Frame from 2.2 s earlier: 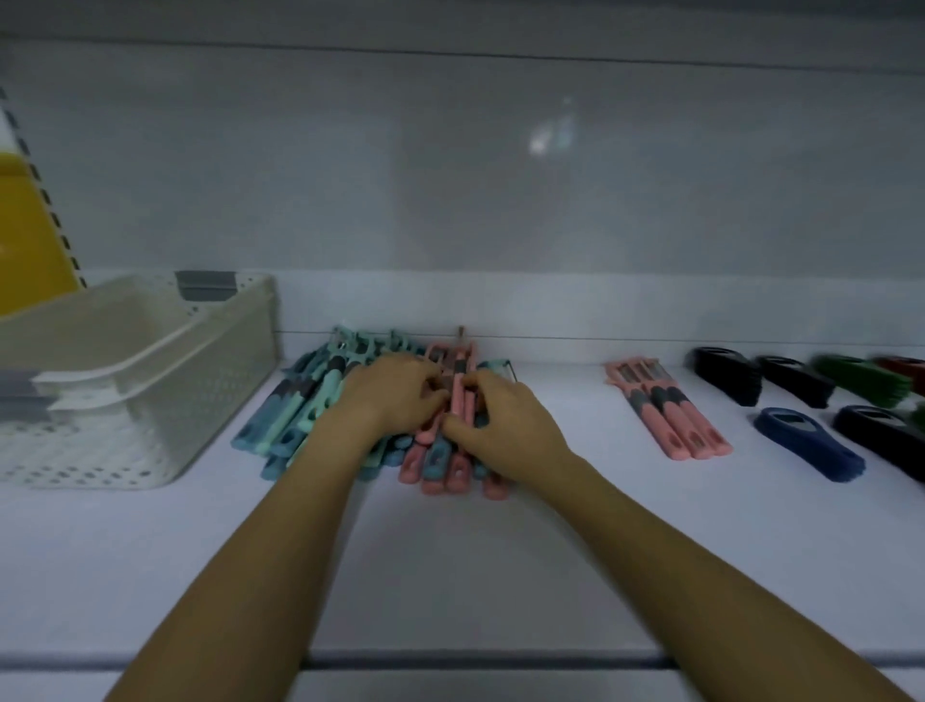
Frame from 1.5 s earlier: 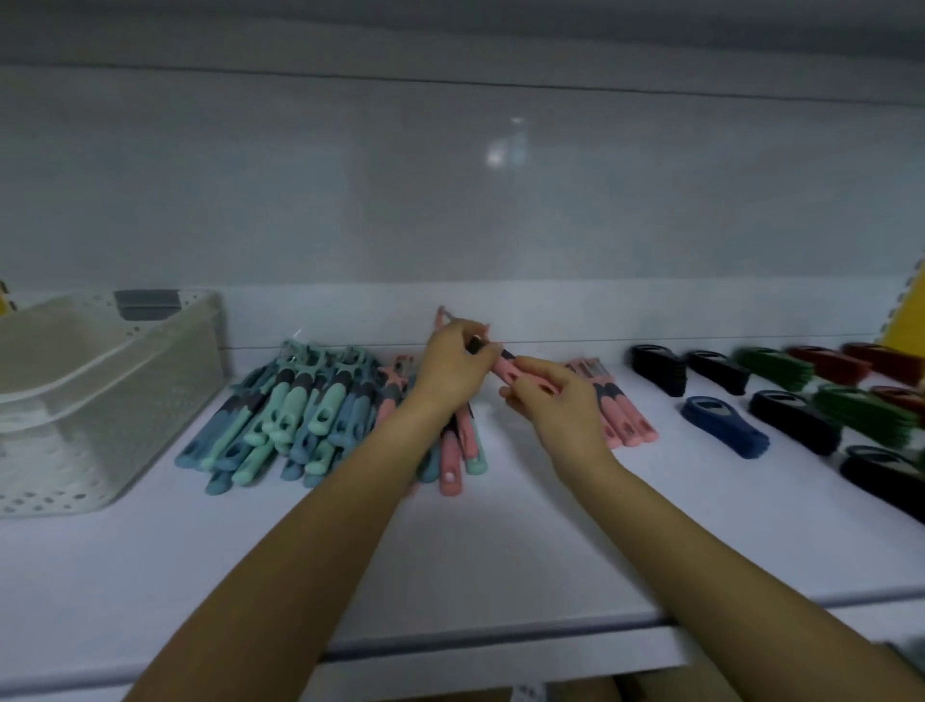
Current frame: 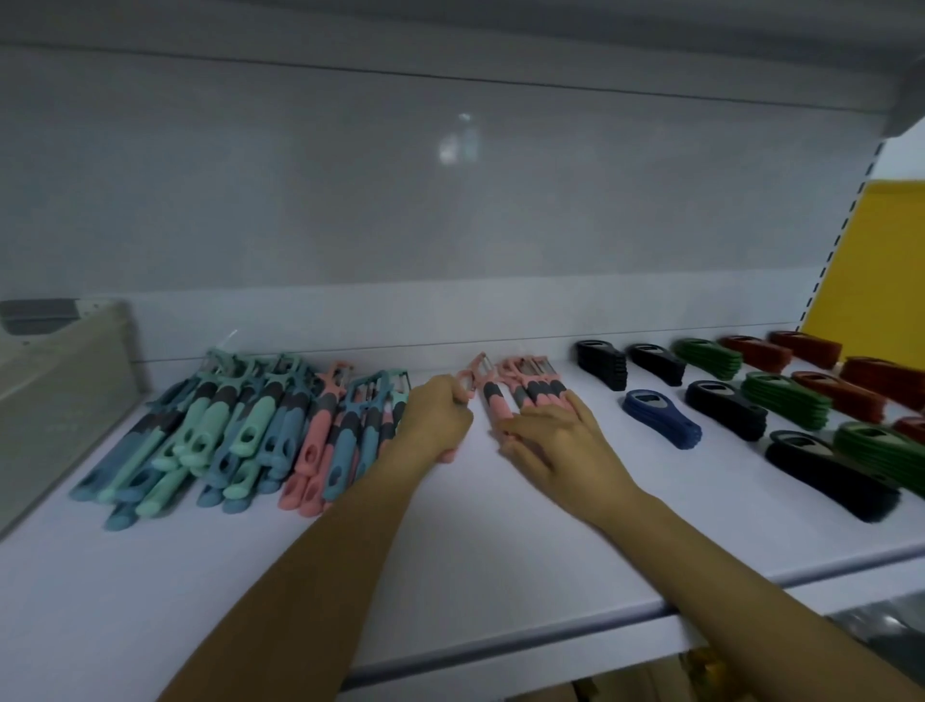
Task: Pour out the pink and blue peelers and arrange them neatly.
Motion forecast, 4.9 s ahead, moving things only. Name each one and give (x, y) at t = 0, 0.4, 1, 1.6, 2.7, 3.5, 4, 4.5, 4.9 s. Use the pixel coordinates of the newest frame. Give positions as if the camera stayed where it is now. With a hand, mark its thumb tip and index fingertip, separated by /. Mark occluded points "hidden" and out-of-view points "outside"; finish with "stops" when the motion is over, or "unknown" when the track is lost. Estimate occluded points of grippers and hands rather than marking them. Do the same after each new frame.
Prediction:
pink peeler: (494, 395) (504, 358) (512, 360) (549, 388) (546, 391) (546, 391) (546, 391) hidden hidden
pink peeler: (461, 394) (478, 393) (497, 383) (499, 410) (497, 406) (497, 406) hidden hidden hidden
pink peeler: (387, 426) (387, 426) (387, 426) (387, 426) (373, 461) (395, 414) (426, 396) (552, 380) (536, 381)
pink peeler: (324, 414) (324, 414) (324, 414) (324, 414) hidden (320, 397) (358, 340) (469, 338) (495, 391)
pink peeler: hidden hidden hidden hidden hidden (377, 453) (413, 426) (526, 401) (526, 401)
mint green peeler: (400, 408) (400, 408) (400, 408) (400, 408) (400, 408) (429, 408) (441, 408) (446, 401) (446, 401)
left hand: (457, 397)/(467, 394) (487, 402)/(486, 381) (506, 384)/(500, 369) (509, 399)/(509, 404) (332, 401)/(333, 393) (307, 384)/(290, 394) (361, 348)/(371, 330) (491, 364)/(479, 335) (511, 418)/(499, 403)
right hand: (510, 440)/(501, 435) (520, 415)/(511, 403) (535, 407)/(525, 387) (559, 411)/(552, 395) (384, 494)/(368, 431) (427, 431)/(410, 403) (460, 403)/(448, 381) (565, 388)/(556, 376) (559, 416)/(547, 397)

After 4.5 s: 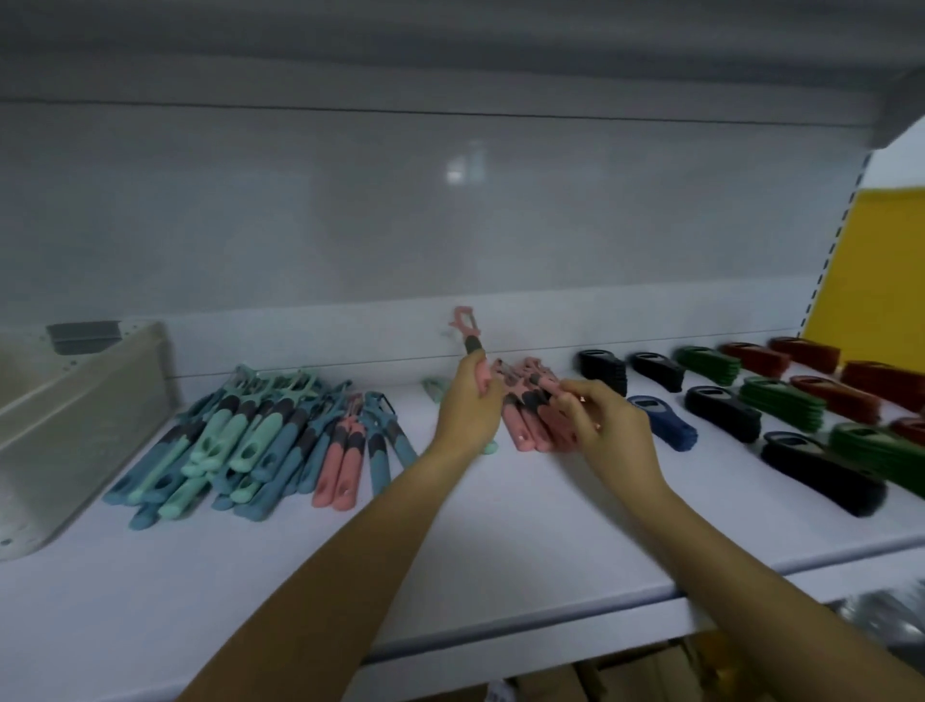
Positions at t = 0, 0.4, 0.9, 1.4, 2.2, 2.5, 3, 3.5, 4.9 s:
pink peeler: (551, 386) (537, 388) (532, 396) (534, 396) (535, 397) (529, 398) (529, 398) (529, 398) hidden
pink peeler: (474, 349) (500, 399) (513, 401) (514, 399) (514, 399) (509, 402) (509, 402) (509, 402) hidden
pink peeler: (337, 447) (337, 447) (337, 447) (337, 447) (337, 447) (337, 447) (335, 454) (344, 430) (373, 391)
pink peeler: (354, 450) (354, 450) (354, 450) (354, 450) (354, 450) (354, 450) (354, 450) (373, 427) (547, 394)
left hand: (495, 373)/(484, 346) (515, 424)/(504, 411) (544, 433)/(523, 399) (535, 432)/(517, 395) (545, 440)/(517, 404) (486, 426)/(474, 392) (335, 468)/(316, 479) (357, 463)/(328, 477) (393, 412)/(393, 397)
right hand: (564, 394)/(556, 383) (561, 421)/(548, 404) (550, 446)/(539, 418) (555, 438)/(543, 402) (563, 443)/(553, 400) (543, 442)/(531, 410) (345, 516)/(349, 456) (374, 450)/(373, 444) (558, 431)/(552, 427)

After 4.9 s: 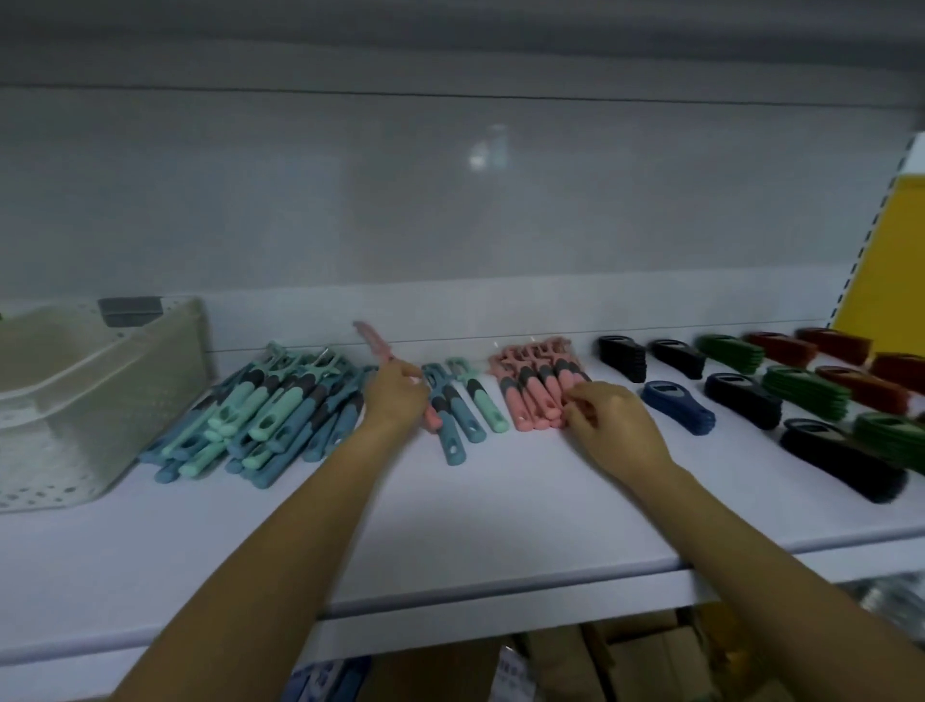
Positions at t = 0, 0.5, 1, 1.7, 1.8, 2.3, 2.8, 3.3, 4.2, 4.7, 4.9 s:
pink peeler: (396, 369) (532, 376) (539, 380) (532, 382) (535, 382) (535, 381) (535, 381) hidden hidden hidden hidden
mint green peeler: (478, 394) (478, 394) (478, 394) (478, 394) (478, 394) (478, 394) (478, 394) (420, 399) (425, 383) stops
blue peeler: (455, 401) (455, 401) (455, 401) (455, 401) (455, 401) (455, 401) (455, 401) (403, 374) (397, 401) (408, 383) (433, 375)
blue peeler: (444, 417) (444, 417) (444, 417) (444, 417) (444, 417) (444, 417) (444, 417) (375, 379) (359, 425) (371, 412) (378, 399)
left hand: (415, 389)/(416, 375) (530, 375)/(543, 375) (571, 418)/(551, 403) (523, 368)/(528, 361) (532, 386)/(538, 365) (540, 413)/(539, 390) (537, 423)/(525, 382) (419, 415)/(421, 391) (320, 442)/(331, 443) (382, 456)/(396, 412) (370, 431)/(381, 426)
right hand: (575, 412)/(569, 408) (575, 417)/(573, 407) (563, 415)/(562, 397) (575, 429)/(569, 402) (575, 427)/(570, 399) (570, 412)/(571, 389) (566, 414)/(572, 380) (465, 406)/(447, 392) (383, 439)/(355, 409) (412, 399)/(400, 388) (453, 379)/(441, 360)

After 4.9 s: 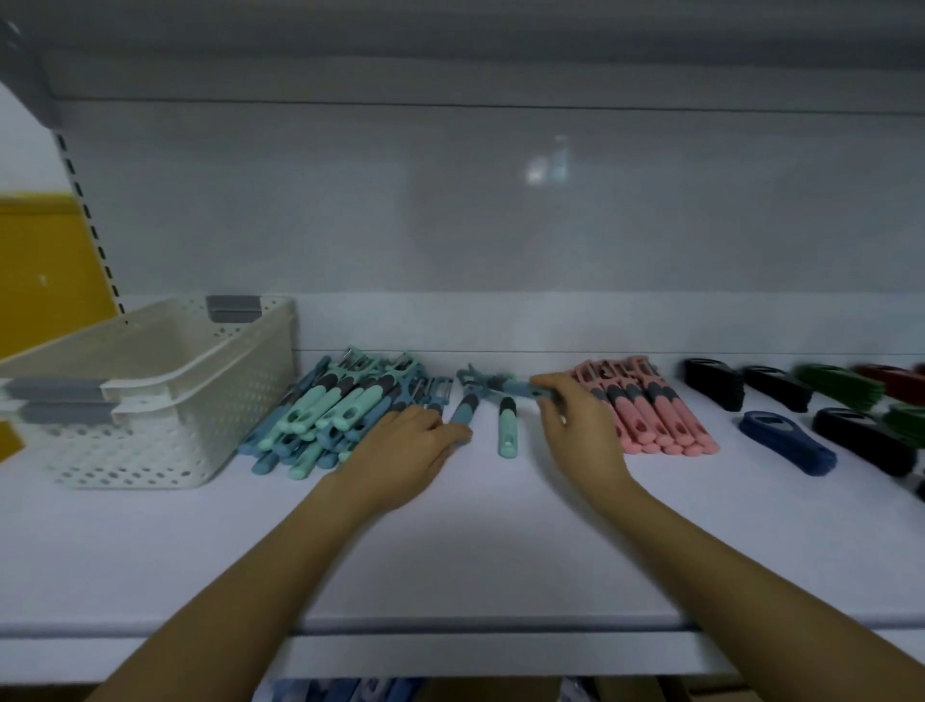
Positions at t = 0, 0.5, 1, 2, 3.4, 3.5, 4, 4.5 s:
mint green peeler: (507, 415) (507, 415) (507, 415) (507, 415) (483, 409) (490, 407) (575, 345) (568, 376)
blue peeler: (517, 388) (656, 388) (650, 355) (546, 405) (564, 408) stops
blue peeler: (465, 410) (573, 356) (571, 370) (498, 403) (545, 412) stops
blue peeler: hidden (427, 422) (427, 422) (427, 422) (427, 422) (427, 422) (495, 419) (538, 408)
blue peeler: hidden (409, 424) (409, 424) (409, 424) (408, 407) (410, 406) (476, 406) (524, 398)
left hand: (459, 441)/(465, 437) (559, 392)/(557, 385) (572, 400)/(558, 388) (494, 423)/(495, 413) (414, 435)/(406, 437) (418, 440)/(422, 419) (498, 453)/(505, 417) (502, 433)/(499, 389)
right hand: (543, 394)/(530, 374) (668, 442)/(647, 417) (672, 429)/(651, 402) (560, 451)/(547, 449) (460, 450)/(439, 438) (458, 447)/(443, 437) (567, 372)/(570, 362) (569, 416)/(564, 399)

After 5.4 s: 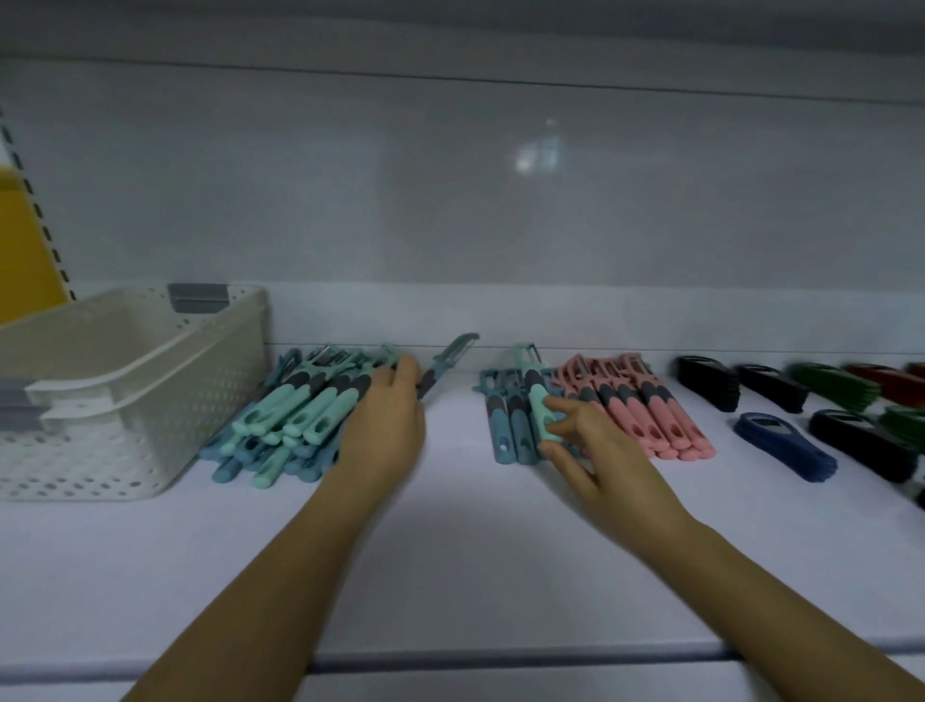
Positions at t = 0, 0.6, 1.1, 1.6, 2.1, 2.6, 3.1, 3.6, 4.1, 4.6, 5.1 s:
mint green peeler: (536, 391) (612, 364) (566, 377) (450, 405) (446, 397) (473, 408) (474, 406) (472, 415) stops
blue peeler: (429, 379) (512, 387) (499, 410) (499, 410) (496, 403) (497, 408) (493, 405) (493, 405) (493, 405) hidden hidden
mint green peeler: (341, 407) (341, 407) (363, 385) (389, 359) (411, 393) (452, 390) (452, 395) (450, 419) stops
blue peeler: hidden hidden hidden hidden hidden (379, 405) (379, 405) (390, 395) (401, 391) (483, 372) (603, 350)
blue peeler: hidden hidden hidden hidden hidden (354, 413) (354, 413) (362, 389) (374, 377) (459, 349) (509, 371)
left hand: (413, 397)/(411, 378) (548, 416)/(541, 438) (389, 383)/(389, 365) (384, 374)/(377, 356) (459, 426)/(450, 399) (483, 431)/(470, 406) (481, 435)/(476, 401) (382, 426)/(369, 394) (373, 398)/(368, 392) (474, 385)/(464, 384) (540, 388)/(520, 364)
right hand: (541, 444)/(542, 431) (605, 398)/(606, 394) (562, 422)/(570, 418) (439, 443)/(450, 436) (486, 450)/(475, 435) (488, 446)/(472, 426) (495, 445)/(478, 424) (492, 453)/(474, 441) (486, 449)/(470, 439) (500, 378)/(496, 370) (595, 358)/(604, 339)

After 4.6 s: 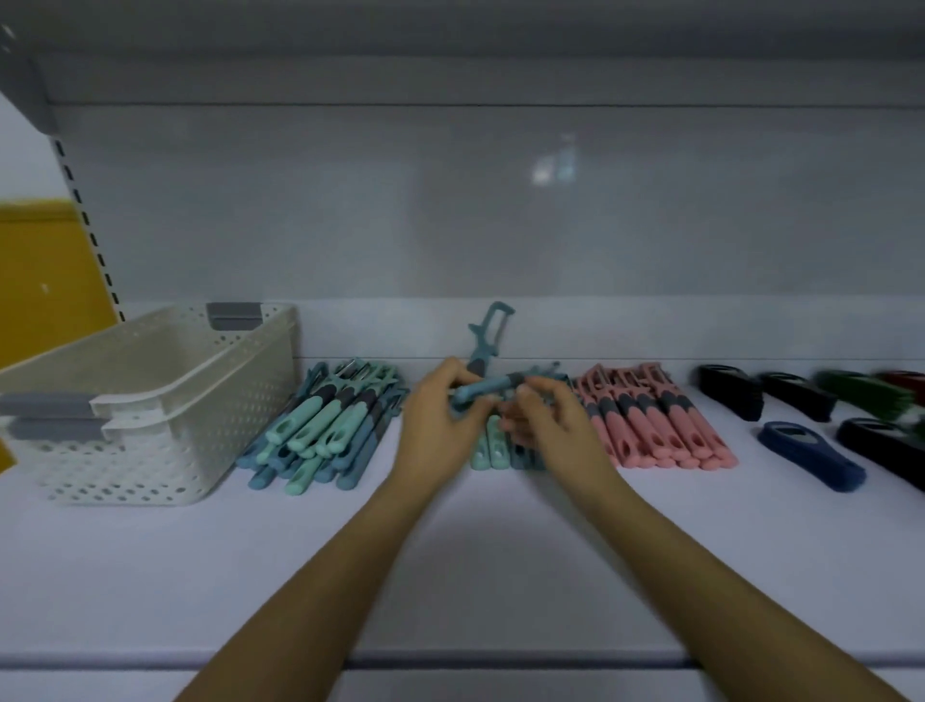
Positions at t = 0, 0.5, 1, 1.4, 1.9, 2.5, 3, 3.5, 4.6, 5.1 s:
blue peeler: (502, 384) (620, 361) (556, 395) (552, 407) (552, 408) (549, 402) hidden hidden hidden hidden
blue peeler: (478, 362) (527, 382) (529, 403) (529, 411) (531, 412) (524, 407) hidden hidden hidden hidden
mint green peeler: (418, 435) (418, 435) (418, 435) (418, 435) (418, 435) (424, 421) (447, 419) (451, 420) (451, 420) hidden
mint green peeler: hidden (358, 410) (358, 410) (358, 410) (358, 410) (358, 410) (358, 410) (365, 395) (473, 416) (453, 405)
left hand: (493, 397)/(484, 395) (558, 399)/(538, 375) (522, 410)/(522, 402) (522, 418)/(523, 408) (530, 419)/(527, 406) (428, 439)/(414, 441) (460, 437)/(455, 416) (371, 420)/(369, 401) (458, 459)/(463, 451) (442, 444)/(453, 420)
right hand: (518, 389)/(514, 381) (612, 368)/(621, 349) (549, 414)/(537, 401) (554, 457)/(536, 416) (553, 462)/(540, 421) (518, 470)/(506, 436) (518, 478)/(498, 437) (507, 476)/(492, 445) (513, 476)/(500, 454) (512, 480)/(500, 458)

